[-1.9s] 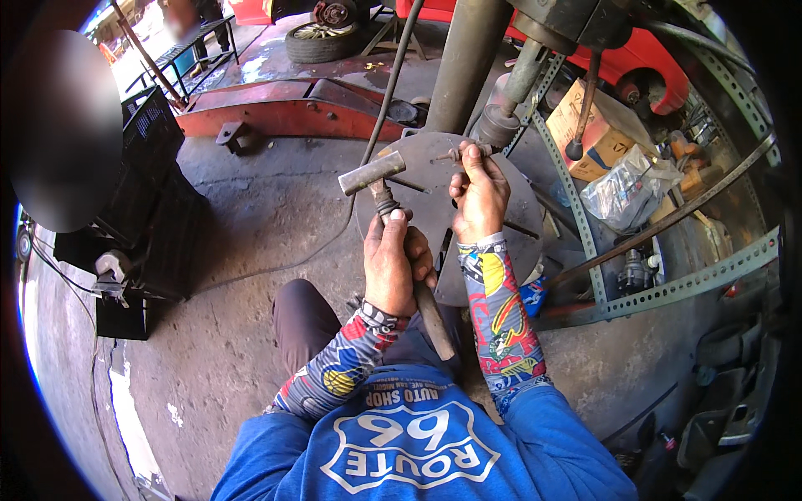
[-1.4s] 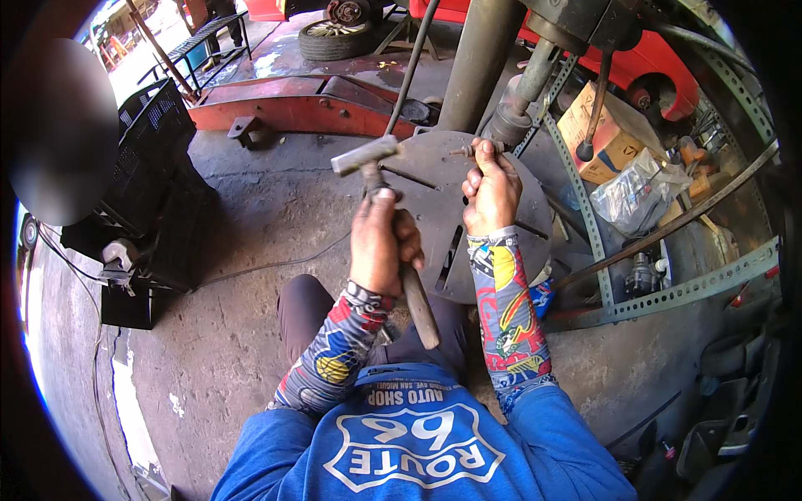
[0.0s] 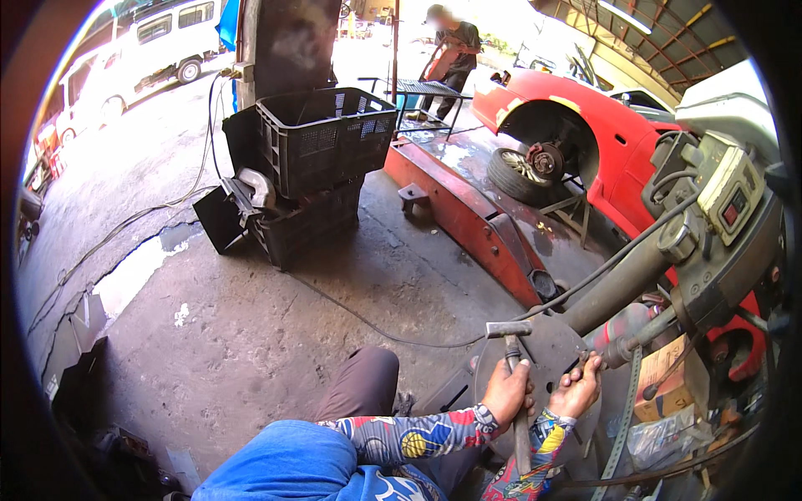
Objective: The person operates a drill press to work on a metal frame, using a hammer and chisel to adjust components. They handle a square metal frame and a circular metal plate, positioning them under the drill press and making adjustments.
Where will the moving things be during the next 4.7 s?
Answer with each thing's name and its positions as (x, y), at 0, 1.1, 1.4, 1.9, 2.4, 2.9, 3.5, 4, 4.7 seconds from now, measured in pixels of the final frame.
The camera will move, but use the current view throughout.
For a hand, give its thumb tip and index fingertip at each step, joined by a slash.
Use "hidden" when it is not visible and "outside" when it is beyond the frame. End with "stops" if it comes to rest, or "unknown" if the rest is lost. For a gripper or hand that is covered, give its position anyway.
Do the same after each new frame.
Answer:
metal hammer: (516, 382) (531, 395) (529, 397) (513, 384) (497, 380) (524, 397) (530, 399) (530, 394) (516, 390)
left hand: (531, 362)/(527, 372) (550, 375)/(545, 386) (550, 377)/(542, 383) (529, 365)/(529, 369) (513, 357)/(514, 360) (541, 369)/(544, 376) (547, 369)/(545, 382) (550, 375)/(548, 383) (536, 378)/(534, 382)

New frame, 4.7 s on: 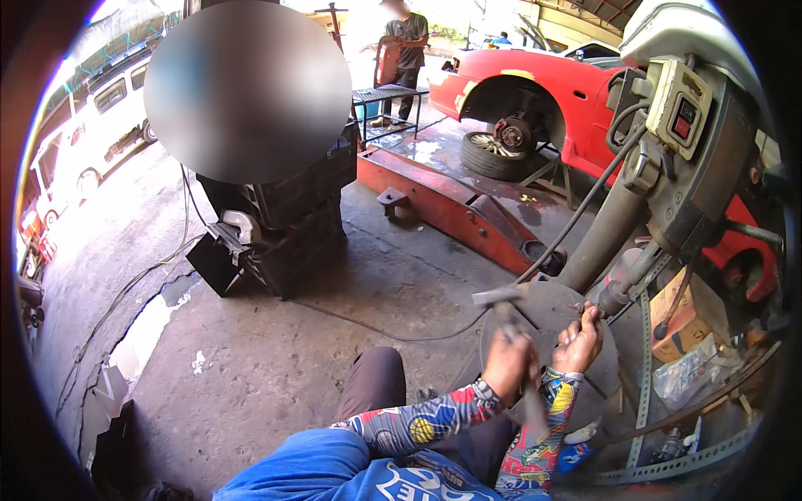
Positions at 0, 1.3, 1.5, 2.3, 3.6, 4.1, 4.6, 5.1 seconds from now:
metal hammer: (518, 353) (501, 336) (519, 356) (493, 353) (477, 369) (491, 357) (473, 345) (467, 349)
small metal chuck key: (585, 308) (586, 305) (583, 305) (531, 345) (506, 379) (526, 351) (567, 311) (583, 304)
left hand: (535, 337)/(534, 342) (518, 313)/(512, 327) (535, 329)/(530, 340) (519, 348)/(511, 351) (496, 377)/(495, 377) (512, 361)/(515, 351) (487, 325)/(494, 331) (479, 332)/(485, 331)
right hand: (594, 306)/(586, 302) (593, 300)/(584, 299) (592, 300)/(585, 299) (536, 343)/(528, 345) (597, 304)/(610, 273) (571, 357)/(553, 358) (572, 309)/(561, 309) (589, 300)/(580, 301)

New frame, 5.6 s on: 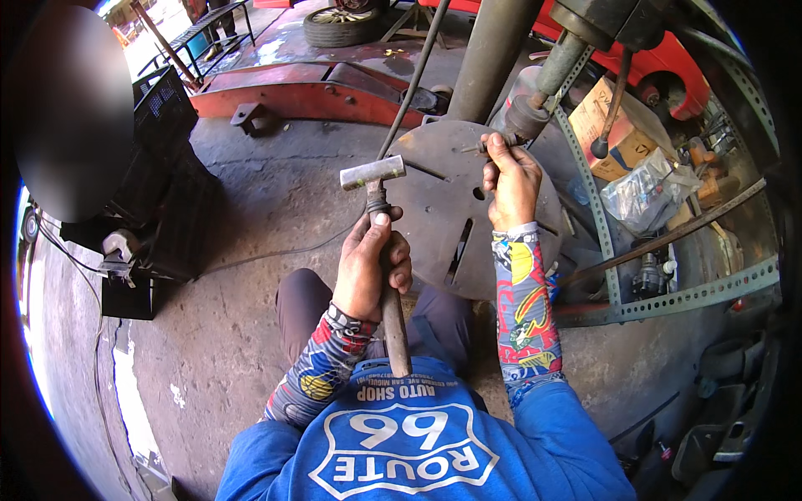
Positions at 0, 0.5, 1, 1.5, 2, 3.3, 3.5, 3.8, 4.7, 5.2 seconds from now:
metal hammer: (383, 250) (396, 246) (352, 223) (382, 228) (448, 234) (444, 236) (394, 226) (464, 245) (373, 232) (380, 236)
small metal chuck key: (491, 144) (494, 139) (493, 138) (493, 138) (494, 138) (494, 139) (493, 140) (497, 141) (418, 231) (422, 239)
left hand: (383, 215)/(400, 213) (388, 205)/(403, 208) (344, 182)/(355, 186) (376, 184)/(387, 200) (431, 188)/(436, 196) (447, 201)/(444, 207) (399, 191)/(400, 204) (481, 217)/(477, 219) (401, 238)/(393, 227) (405, 242)/(397, 233)
right hand: (497, 134)/(486, 142) (498, 131)/(486, 141) (500, 130)/(487, 136) (499, 131)/(486, 138) (498, 131)/(485, 139) (499, 132)/(487, 139) (497, 133)/(485, 139) (501, 137)/(487, 144) (509, 115)/(534, 115) (503, 116)/(512, 110)

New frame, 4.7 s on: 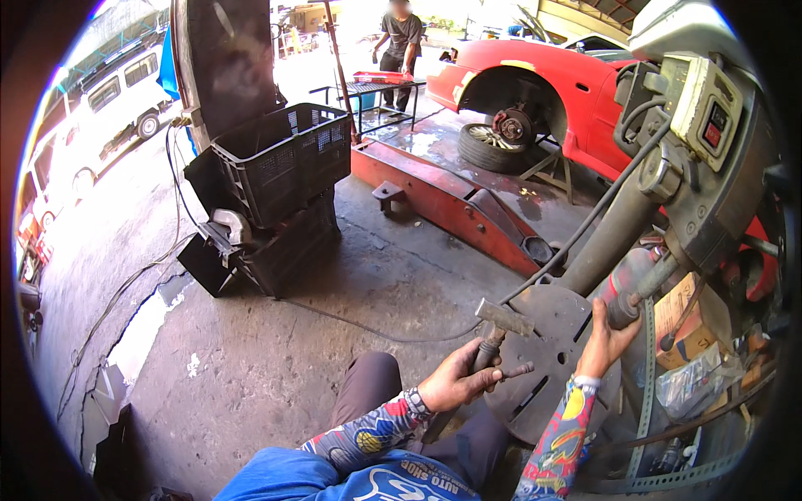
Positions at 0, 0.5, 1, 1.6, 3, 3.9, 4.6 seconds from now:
metal hammer: (481, 359) (484, 364) (545, 357) (477, 357) (527, 377) stops
small metal chuck key: (514, 372) (513, 378) (578, 368) (587, 319) (594, 318) stops
left hand: (501, 372)/(497, 362) (501, 376)/(497, 367) (566, 369)/(559, 357) (497, 347)/(491, 349) (542, 348)/(535, 356) (535, 344)/(532, 356) (538, 340)/(532, 351)
right hand: (610, 303)/(627, 306) (605, 302)/(613, 297) (597, 365)/(576, 353) (597, 317)/(589, 313) stops

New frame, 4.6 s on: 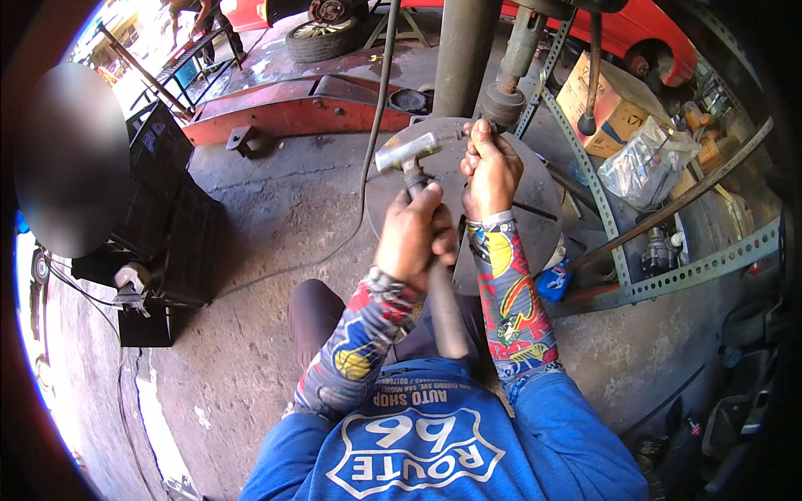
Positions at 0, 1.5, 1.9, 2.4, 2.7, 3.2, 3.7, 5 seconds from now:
metal hammer: (427, 232) (284, 365) hidden hidden hidden hidden hidden hidden
small metal chuck key: (476, 128) (528, 334) hidden hidden hidden hidden hidden hidden
square metal frame: hidden hidden hidden hidden (526, 492) (526, 492) (520, 495) (570, 447)
left hand: (414, 185)/(415, 200) (286, 355)/(289, 357) (331, 396)/(316, 390) (269, 332)/(268, 327) (406, 276)/(412, 270) (501, 284)/(499, 260) (500, 278)/(498, 259) (495, 291)/(500, 276)
right hand: (482, 121)/(467, 129) (526, 313)/(525, 324) (507, 394)/(507, 399) (491, 384)/(493, 385) (466, 390)/(474, 391) (499, 477)/(513, 490) outside (551, 459)/(556, 453)

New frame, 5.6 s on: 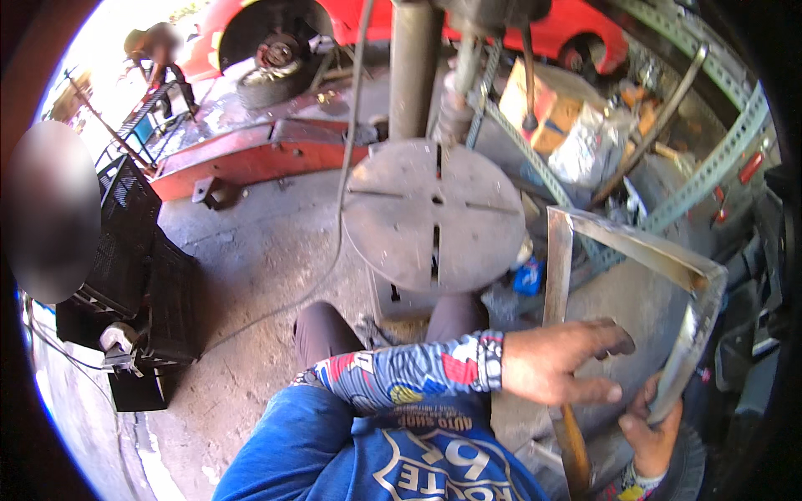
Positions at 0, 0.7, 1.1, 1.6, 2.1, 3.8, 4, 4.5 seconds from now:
square metal frame: (620, 357) (403, 341) (380, 294) (369, 257) (376, 272) (386, 289) stops
drill press feed handle: hidden hidden hidden hidden outside hidden (585, 70) (544, 77)
left hand: (608, 399)/(625, 348) (212, 328)/(363, 319) (239, 319)/(295, 316) (294, 340)/(299, 329) (305, 337)/(310, 333) (288, 363)/(299, 357) (294, 363)/(297, 356) (310, 366)/(291, 355)
right hand: (620, 420)/(650, 390) (472, 455)/(477, 397) (411, 391)/(399, 351) (391, 382)/(386, 346) outside unknown

